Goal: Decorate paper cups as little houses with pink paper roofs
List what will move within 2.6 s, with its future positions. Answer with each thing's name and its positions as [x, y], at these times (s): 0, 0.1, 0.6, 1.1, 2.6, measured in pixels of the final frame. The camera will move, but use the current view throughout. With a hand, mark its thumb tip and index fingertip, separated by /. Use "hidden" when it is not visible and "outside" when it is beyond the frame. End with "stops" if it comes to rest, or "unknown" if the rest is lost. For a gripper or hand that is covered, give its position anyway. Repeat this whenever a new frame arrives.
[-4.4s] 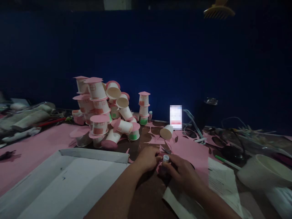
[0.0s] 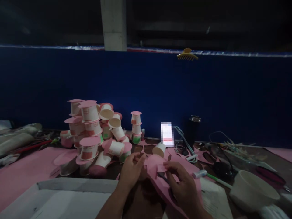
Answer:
pink paper circle with slit: [155, 165] [157, 164] [157, 160] [160, 162] [163, 162]
left hand: [145, 154]/[142, 155] [144, 153]/[143, 157] [151, 162]/[149, 167] [155, 164]/[153, 168] [159, 168]/[158, 175]
right hand: [169, 170]/[166, 168] [171, 170]/[168, 169] [174, 165]/[172, 157] [163, 167]/[167, 175] [163, 167]/[164, 173]

